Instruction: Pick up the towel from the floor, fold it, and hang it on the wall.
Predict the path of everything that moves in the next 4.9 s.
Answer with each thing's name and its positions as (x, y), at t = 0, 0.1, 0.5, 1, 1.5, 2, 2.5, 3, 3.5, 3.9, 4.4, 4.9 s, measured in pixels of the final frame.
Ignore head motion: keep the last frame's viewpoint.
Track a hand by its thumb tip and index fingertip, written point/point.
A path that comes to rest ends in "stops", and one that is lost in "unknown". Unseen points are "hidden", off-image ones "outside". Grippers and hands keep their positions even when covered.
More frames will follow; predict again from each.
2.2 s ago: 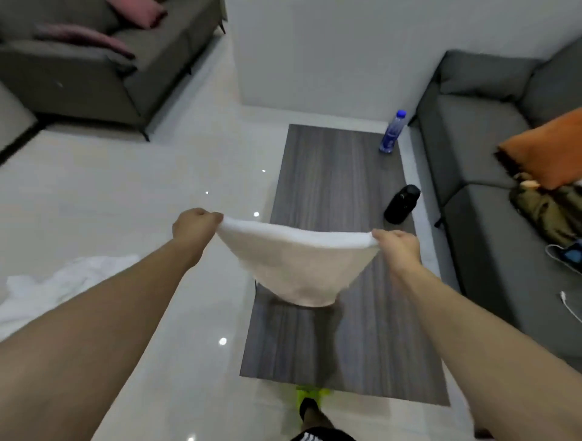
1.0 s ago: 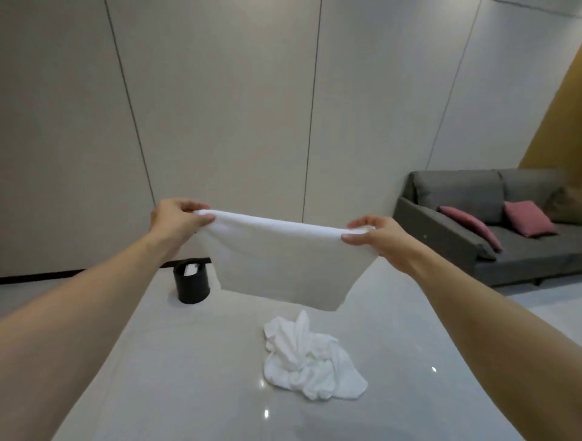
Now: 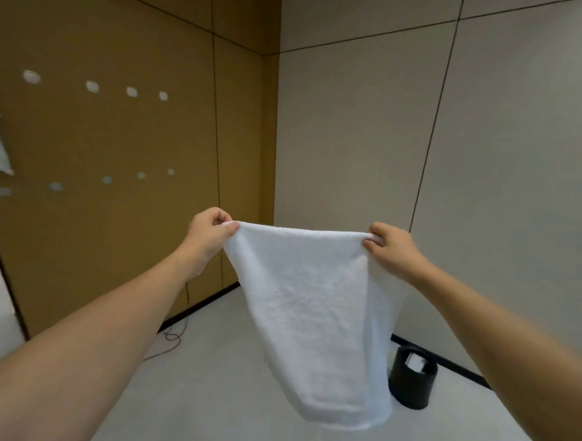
white towel: (320, 320) (291, 293) (200, 242) (150, 196) (87, 176) (54, 146) (47, 120) (50, 128) (52, 132) (38, 130) (28, 113) hidden
left hand: (237, 222)/(232, 226) (210, 214)/(206, 218) (135, 193)/(138, 191) (116, 153)/(108, 157) (46, 138)/(39, 137) (20, 102)/(30, 100) (14, 70)/(15, 64) (35, 84)/(36, 94) (35, 99)/(34, 95) (28, 116)/(25, 108) (71, 119)/(73, 113) (194, 150)/(199, 144)
right hand: (367, 244)/(373, 247) (333, 234)/(334, 234) (241, 194)/(234, 197) (165, 156)/(168, 160) (102, 136)/(106, 141) (72, 113)/(59, 106) (51, 75)/(40, 68) (38, 87)/(43, 97) (43, 95)/(43, 100) (43, 115)/(51, 115) (85, 128)/(97, 120) (204, 160)/(217, 151)

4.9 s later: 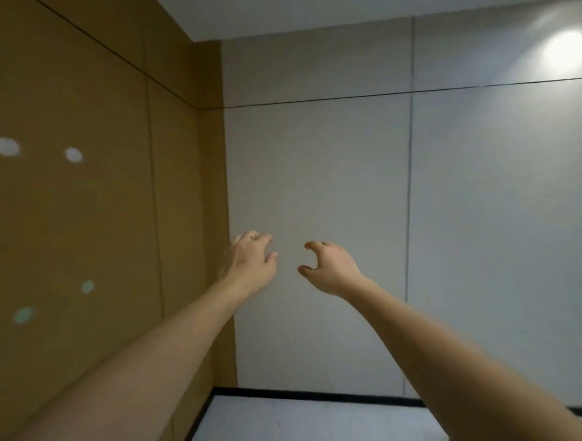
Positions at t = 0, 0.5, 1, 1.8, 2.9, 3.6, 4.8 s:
left hand: (273, 250)/(269, 235) outside/(580, 310) outside outside outside outside outside
right hand: (298, 264)/(308, 242) outside outside outside outside outside outside

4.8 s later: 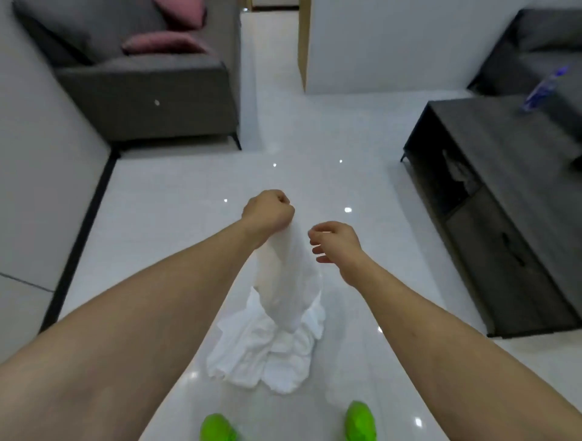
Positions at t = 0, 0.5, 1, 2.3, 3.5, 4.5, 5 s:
white towel: (286, 273) (545, 151) outside outside outside outside outside
left hand: (288, 207)/(293, 208) outside outside outside outside outside outside
right hand: (310, 235)/(310, 231) outside outside outside outside outside outside

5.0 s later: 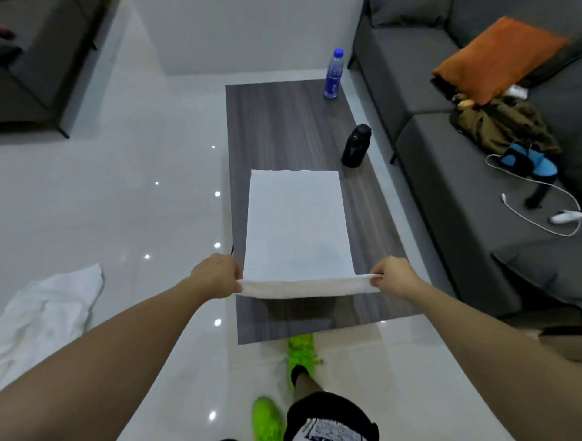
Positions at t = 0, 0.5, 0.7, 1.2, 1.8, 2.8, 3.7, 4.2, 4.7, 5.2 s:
white towel: (298, 236) (301, 232) (303, 213) (299, 213) (297, 219) (218, 249) hidden hidden hidden hidden
left hand: (241, 286)/(238, 282) (240, 227)/(239, 228) (247, 187)/(246, 189) (257, 216)/(252, 215) (254, 266)/(246, 265) (99, 197)/(96, 201) unknown
right hand: (373, 281)/(372, 284) (370, 236)/(369, 238) (360, 195)/(362, 197) (346, 222)/(348, 223) (342, 263)/(346, 268) (295, 181)/(300, 184) unknown

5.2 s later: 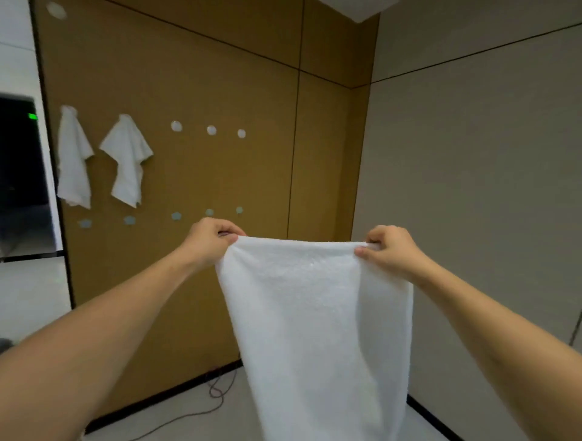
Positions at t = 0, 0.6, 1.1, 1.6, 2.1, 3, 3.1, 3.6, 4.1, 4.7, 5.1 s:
white towel: (320, 336) (244, 240) (197, 211) (179, 181) (178, 163) (182, 166) (182, 167) (174, 169) (173, 162) hidden hidden
left hand: (235, 235)/(244, 236) (175, 195)/(185, 194) (178, 170)/(170, 172) (157, 143)/(167, 143) (158, 123)/(167, 122) (175, 138)/(174, 141) (176, 139)/(177, 142) (167, 152)/(168, 153) (183, 159)/(187, 155) (284, 189)/(292, 185) (383, 256)/(397, 248)
right hand: (357, 247)/(369, 257) (257, 190)/(264, 196) (212, 171)/(216, 174) (199, 153)/(191, 147) (192, 128)/(185, 124) (178, 136)/(181, 137) (178, 138)/(180, 141) (183, 148)/(182, 154) (192, 164)/(196, 160) (293, 197)/(302, 191) (392, 269)/(412, 264)

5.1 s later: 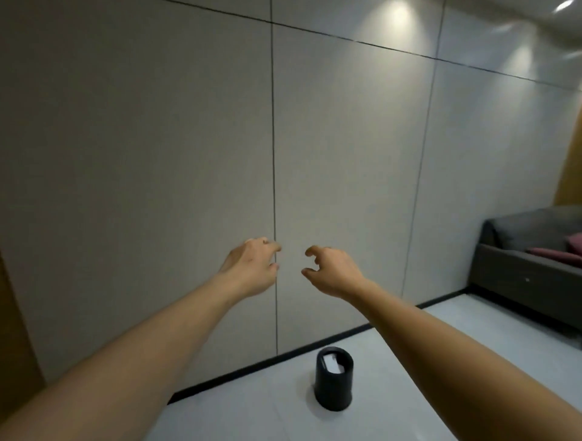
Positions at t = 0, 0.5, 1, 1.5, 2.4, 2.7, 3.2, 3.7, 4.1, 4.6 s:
white towel: hidden hidden hidden hidden outside outside outside (508, 412) (554, 382) outside
left hand: (278, 260)/(279, 243) (414, 277)/(416, 266) (480, 303)/(486, 299) (513, 323)/(515, 323) (480, 405)/(478, 407) (459, 417)/(457, 419) (457, 424)/(454, 425) (488, 401)/(491, 400) outside outside
right hand: (300, 268)/(306, 251) (435, 290)/(441, 283) (518, 332)/(528, 334) (551, 361)/(559, 366) (490, 429)/(490, 434) outside outside (499, 411)/(503, 411) outside outside

